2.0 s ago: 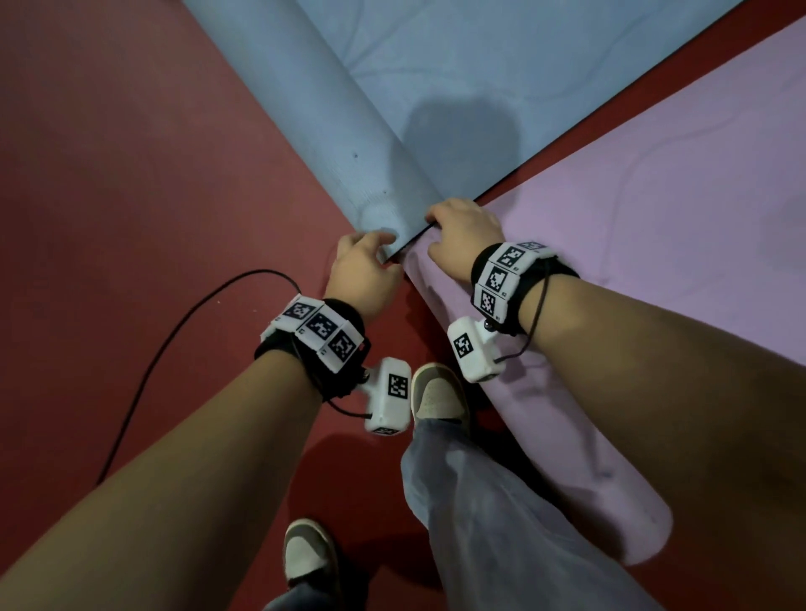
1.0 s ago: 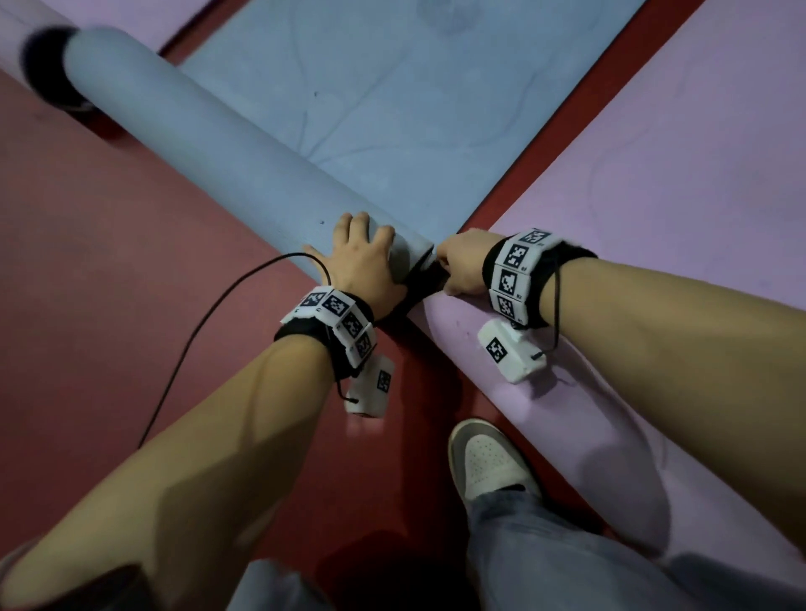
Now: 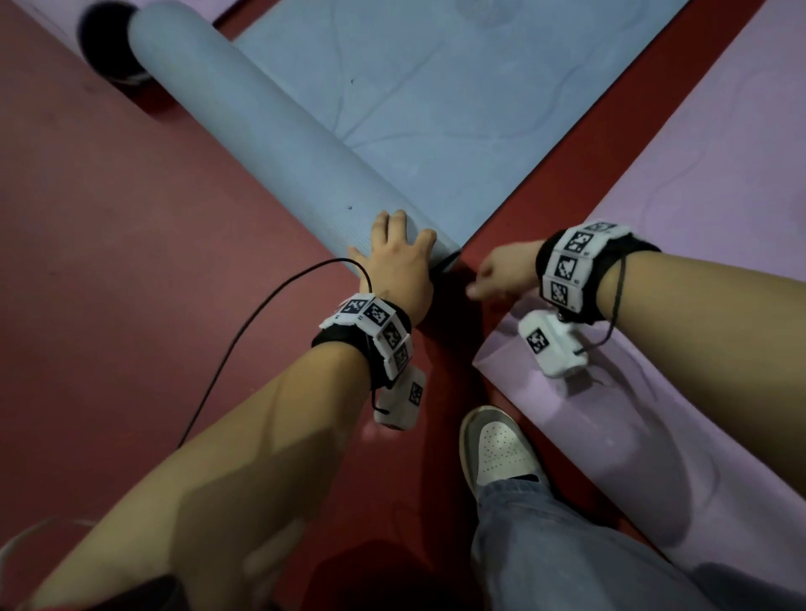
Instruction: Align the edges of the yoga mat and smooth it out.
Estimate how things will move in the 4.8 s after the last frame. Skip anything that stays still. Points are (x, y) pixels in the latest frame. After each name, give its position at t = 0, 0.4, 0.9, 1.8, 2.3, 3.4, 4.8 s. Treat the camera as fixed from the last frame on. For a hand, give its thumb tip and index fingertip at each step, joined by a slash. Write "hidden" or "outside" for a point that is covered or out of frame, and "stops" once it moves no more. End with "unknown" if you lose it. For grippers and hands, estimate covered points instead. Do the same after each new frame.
blue yoga mat: (403, 107) (404, 106) (361, 149) (275, 225) (240, 235) (217, 283) (232, 258)
left hand: (412, 281)/(426, 241) (409, 278)/(404, 255) (300, 309)/(295, 304) (168, 396)/(168, 382) (164, 466)/(170, 428) (170, 485)/(158, 486) (149, 435)/(154, 412)
right hand: (473, 297)/(495, 300) (409, 217)/(423, 227) (341, 272)/(349, 281) (216, 407)/(199, 408) (196, 466)/(191, 434) (191, 502)/(161, 412) (209, 499)/(191, 429)

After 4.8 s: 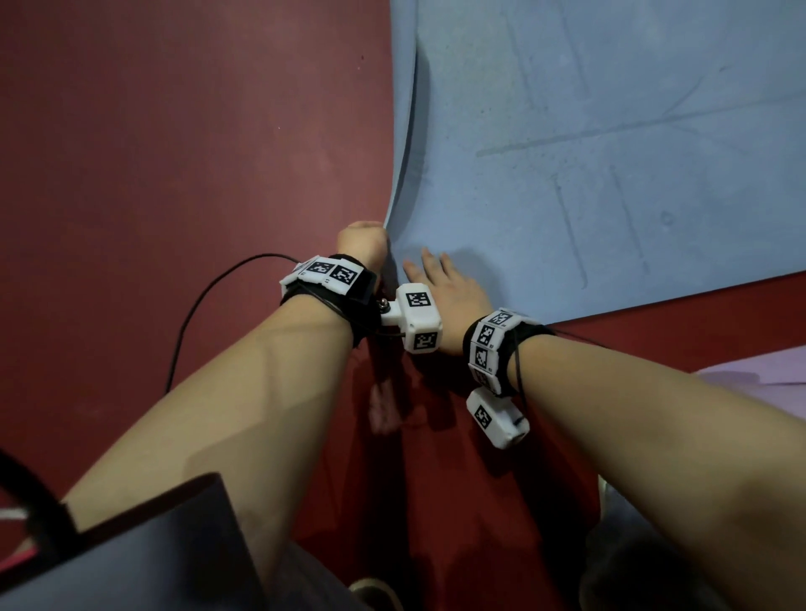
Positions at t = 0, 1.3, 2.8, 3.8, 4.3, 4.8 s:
blue yoga mat: (598, 145) (556, 81) (536, 73) (528, 57) (530, 189) (531, 177)
left hand: (382, 244)/(392, 229) (381, 189)/(380, 186) (379, 179)/(377, 172) (382, 179)/(385, 173) (374, 182)/(378, 195) (395, 158)/(413, 169)
right hand: (399, 330)/(406, 264) (385, 142)/(374, 153) (397, 156)/(357, 141) (368, 129)/(372, 128) (377, 112)/(388, 109) (378, 110)/(389, 94)

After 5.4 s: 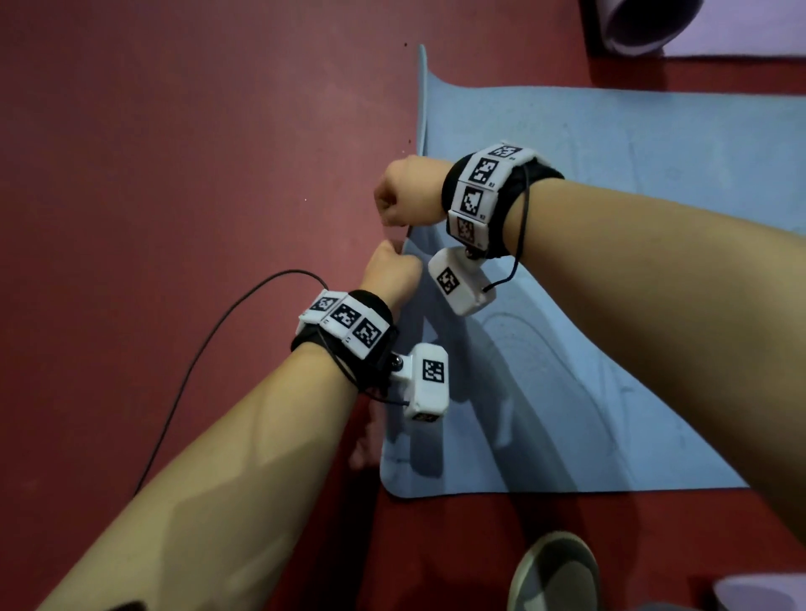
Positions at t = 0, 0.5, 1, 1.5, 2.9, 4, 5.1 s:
blue yoga mat: (554, 328) (582, 327) (592, 318) (583, 316) (563, 222) (586, 315) (587, 325)
left hand: (418, 264)/(417, 252) (469, 234)/(470, 215) (448, 269)/(499, 240) (451, 280)/(479, 242) (381, 273)/(367, 275) (408, 327)/(419, 327) (470, 334)/(452, 330)
right hand: (387, 216)/(390, 220) (453, 105)/(481, 84) (523, 73)/outside (470, 98)/(477, 112) (384, 246)/(375, 195) (430, 191)/(442, 188) (448, 209)/(459, 196)

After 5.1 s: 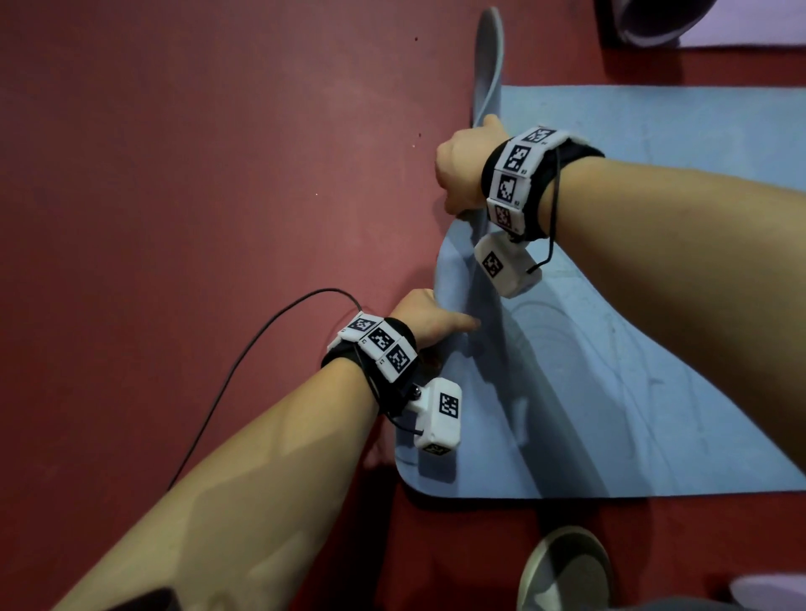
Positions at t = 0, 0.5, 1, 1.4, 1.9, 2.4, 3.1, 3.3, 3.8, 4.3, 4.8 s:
blue yoga mat: (598, 321) (605, 217) (614, 212) (601, 230) (578, 238) (594, 269) (634, 374) stops
left hand: (480, 326)/(461, 323) (414, 416)/(415, 406) (416, 454)/(416, 455) (401, 372)/(395, 376) (401, 344)/(379, 331) (392, 351)/(384, 344) (542, 502)/(540, 405) unknown
right hand: (458, 201)/(469, 188) (386, 284)/(394, 276) (400, 317)/(421, 302) (404, 275)/(376, 209) (383, 270)/(388, 210) (390, 270)/(388, 222) (675, 416)/(673, 322) unknown

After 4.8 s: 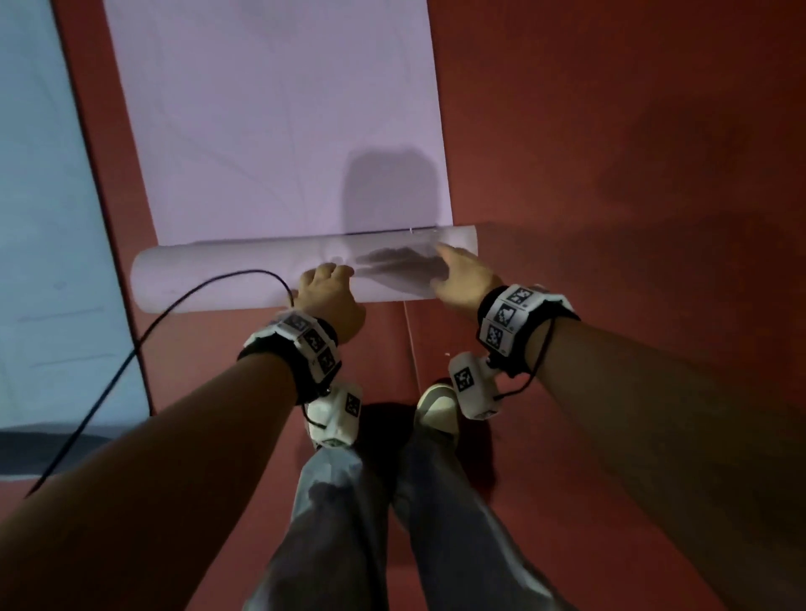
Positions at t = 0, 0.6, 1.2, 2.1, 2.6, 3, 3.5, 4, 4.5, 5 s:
purple yoga mat: (290, 145) (306, 230) (314, 285) (343, 399) (319, 378) (312, 395) (323, 393) (328, 399) (329, 420) (327, 408)
left hand: (354, 300)/(348, 265) (346, 304)/(337, 286) (331, 391)/(335, 362) (351, 482)/(348, 432) (352, 449)/(346, 438) (343, 458)/(344, 443) (351, 459)/(346, 452) (373, 473)/(359, 460) (397, 469)/(400, 462) (411, 455)/(396, 467)
right hand: (435, 279)/(438, 241) (411, 287)/(417, 277) (420, 367)/(415, 350) (428, 476)/(417, 457) (409, 447)/(416, 447) (414, 456)/(412, 459) (433, 448)/(442, 448) (461, 448)/(467, 433) (464, 456)/(474, 464) (424, 439)/(431, 435)

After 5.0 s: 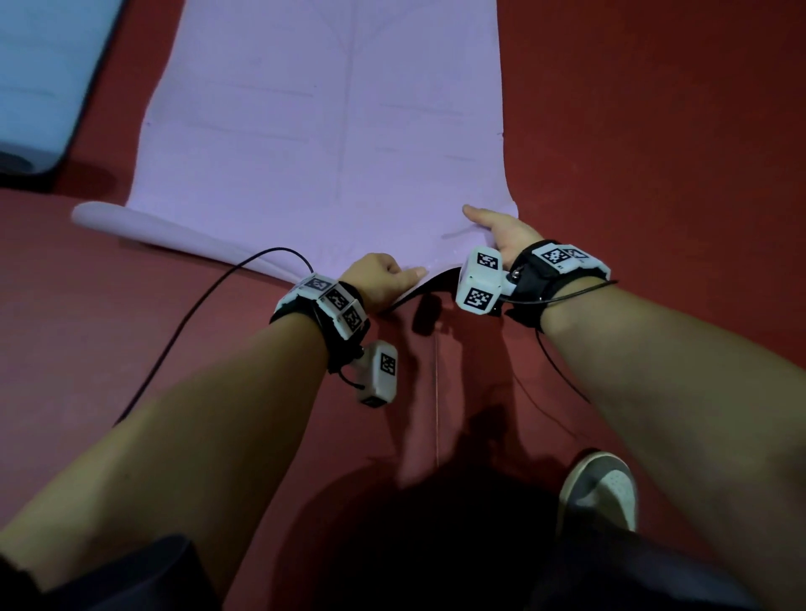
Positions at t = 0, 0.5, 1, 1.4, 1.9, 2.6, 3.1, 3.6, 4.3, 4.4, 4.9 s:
left hand: (423, 267)/(396, 287) (400, 279)/(391, 269) (412, 270)/(388, 275) (388, 296)/(389, 278) (403, 262)/(391, 271) (391, 286)/(395, 280) (392, 292)/(389, 284) (350, 286)/(360, 283) (254, 280)/(238, 272) (230, 278)/(205, 267) (149, 271)/(130, 272)
right hand: (453, 218)/(454, 250) (431, 207)/(443, 226) (458, 219)/(467, 243) (468, 229)/(469, 244) (480, 216)/(479, 241) (464, 266)/(494, 277) (479, 236)/(502, 241) (475, 279)/(524, 245) (361, 292)/(346, 271) (369, 289)/(347, 275) (295, 279)/(272, 284)

